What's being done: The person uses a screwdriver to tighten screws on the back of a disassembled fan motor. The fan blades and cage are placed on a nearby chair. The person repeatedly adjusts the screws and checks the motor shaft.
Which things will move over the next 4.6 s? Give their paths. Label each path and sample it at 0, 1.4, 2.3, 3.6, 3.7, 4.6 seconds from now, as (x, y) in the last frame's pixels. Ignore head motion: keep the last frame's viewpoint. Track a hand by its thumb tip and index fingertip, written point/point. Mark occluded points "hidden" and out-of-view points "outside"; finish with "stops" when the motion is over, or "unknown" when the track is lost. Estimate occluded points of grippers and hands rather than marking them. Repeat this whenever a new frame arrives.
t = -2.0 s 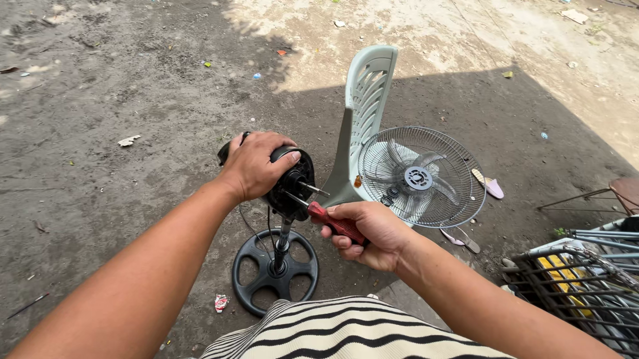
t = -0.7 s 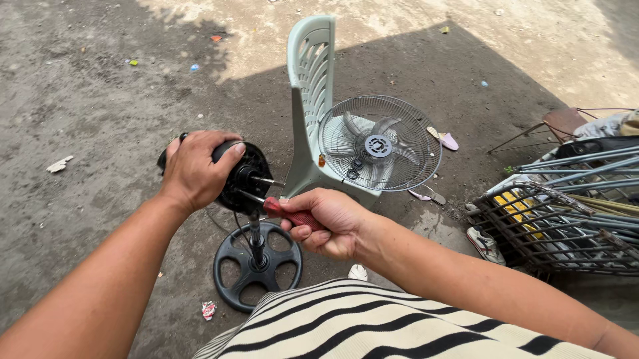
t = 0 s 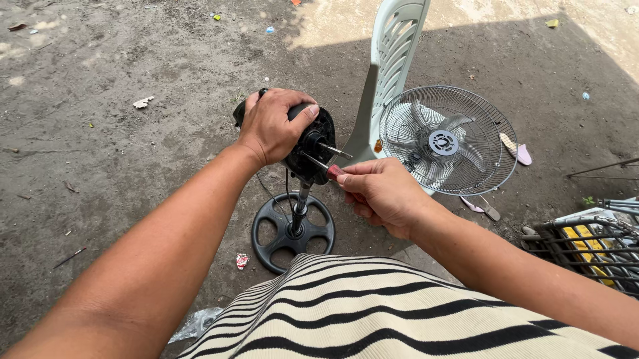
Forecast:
red-handled screwdriver: (337, 174) (339, 167) (347, 166) (351, 164) (351, 164) (353, 169)
left hand: (315, 110)/(314, 109) (308, 115)/(302, 97) (324, 149)/(335, 152) (333, 148)/(339, 153) (332, 148)/(340, 151) (338, 152)/(343, 157)
right hand: (341, 175)/(335, 184) (347, 175)/(357, 172) (355, 168)/(358, 168) (363, 192)/(358, 166) (365, 186)/(375, 154) (365, 191)/(369, 170)

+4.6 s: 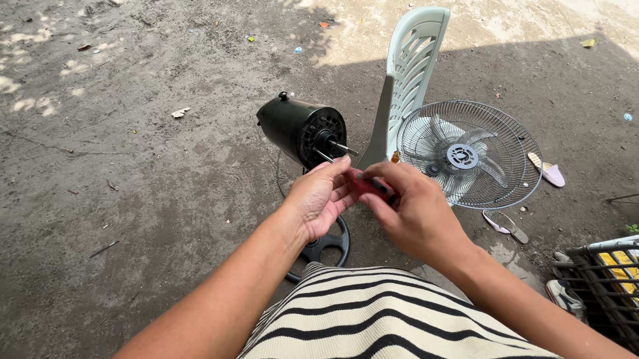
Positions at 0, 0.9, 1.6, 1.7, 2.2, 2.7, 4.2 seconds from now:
right hand: (364, 197)/(369, 177) (372, 188)/(367, 184) (367, 193)/(358, 190) (370, 207)/(372, 189) (366, 201)/(363, 168) (372, 197)/(371, 193) (373, 200)/(379, 178)

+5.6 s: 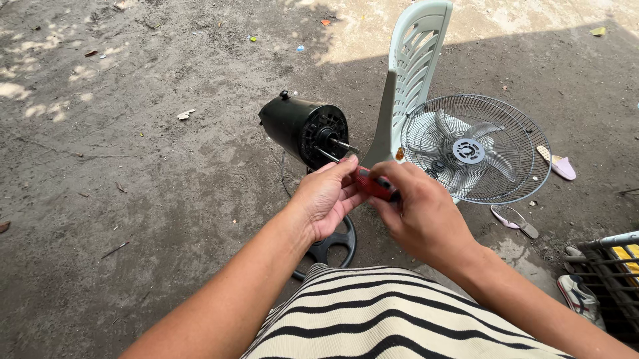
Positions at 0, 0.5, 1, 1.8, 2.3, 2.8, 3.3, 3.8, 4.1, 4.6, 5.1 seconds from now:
right hand: (369, 200)/(372, 175) (378, 192)/(380, 187) (370, 203)/(374, 179) (372, 198)/(384, 178) (376, 195)/(381, 177) (371, 196)/(374, 170) (371, 189)/(370, 182) (364, 197)/(372, 168) (371, 203)/(379, 181) (373, 191)/(382, 181) (373, 190)/(373, 182)

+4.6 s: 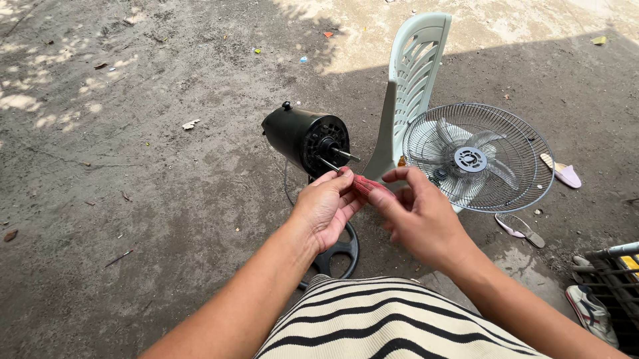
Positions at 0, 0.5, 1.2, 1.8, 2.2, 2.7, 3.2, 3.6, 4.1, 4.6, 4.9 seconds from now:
right hand: (375, 198)/(384, 187) (375, 196)/(375, 189) (380, 189)/(377, 187) (373, 206)/(383, 194) (373, 206)/(387, 186) (377, 206)/(385, 177) (380, 187)/(379, 189) (377, 197)/(380, 191) (372, 205)/(381, 180) (381, 183)/(378, 184) (378, 196)/(389, 178)

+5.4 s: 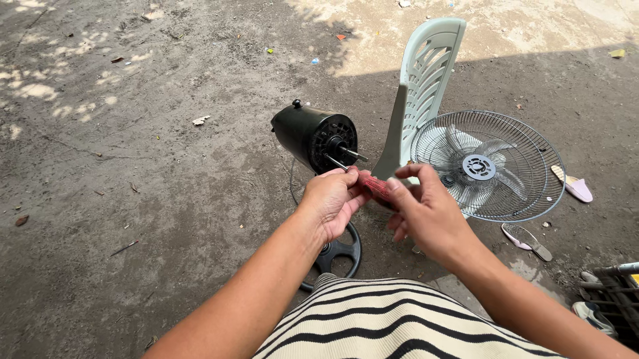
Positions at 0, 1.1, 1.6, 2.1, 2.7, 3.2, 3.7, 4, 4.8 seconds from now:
left hand: (353, 166)/(365, 170) (349, 162)/(357, 166) (352, 164)/(359, 165) (352, 166)/(358, 170) (350, 162)/(359, 162) (350, 165)/(358, 161) (363, 188)/(381, 170) (367, 187)/(373, 171) (362, 189)/(369, 172)
right hand: (388, 181)/(390, 176) (372, 200)/(389, 172) (381, 182)/(380, 182) (380, 209)/(389, 190) (382, 189)/(400, 173) (394, 175)/(389, 178) (375, 193)/(387, 176) (380, 189)/(386, 180) (377, 199)/(387, 181)

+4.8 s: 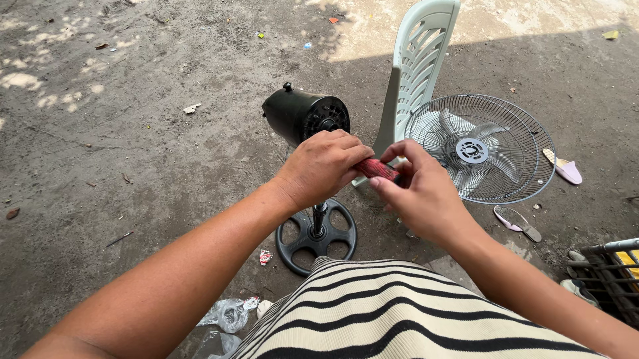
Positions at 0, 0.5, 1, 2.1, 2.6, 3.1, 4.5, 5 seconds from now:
left hand: (362, 174)/(369, 157) (356, 173)/(365, 156) (354, 171)/(357, 157) (336, 154)/(323, 147) (349, 151)/(358, 156) (354, 150)/(361, 158) (354, 151)/(359, 149) (351, 150)/(359, 155)
right hand: (376, 184)/(386, 166) (374, 180)/(388, 157) (379, 165)/(366, 172) (374, 188)/(378, 163) (383, 181)/(391, 166) (371, 184)/(386, 155) (389, 162)/(375, 172) (378, 186)/(383, 175)

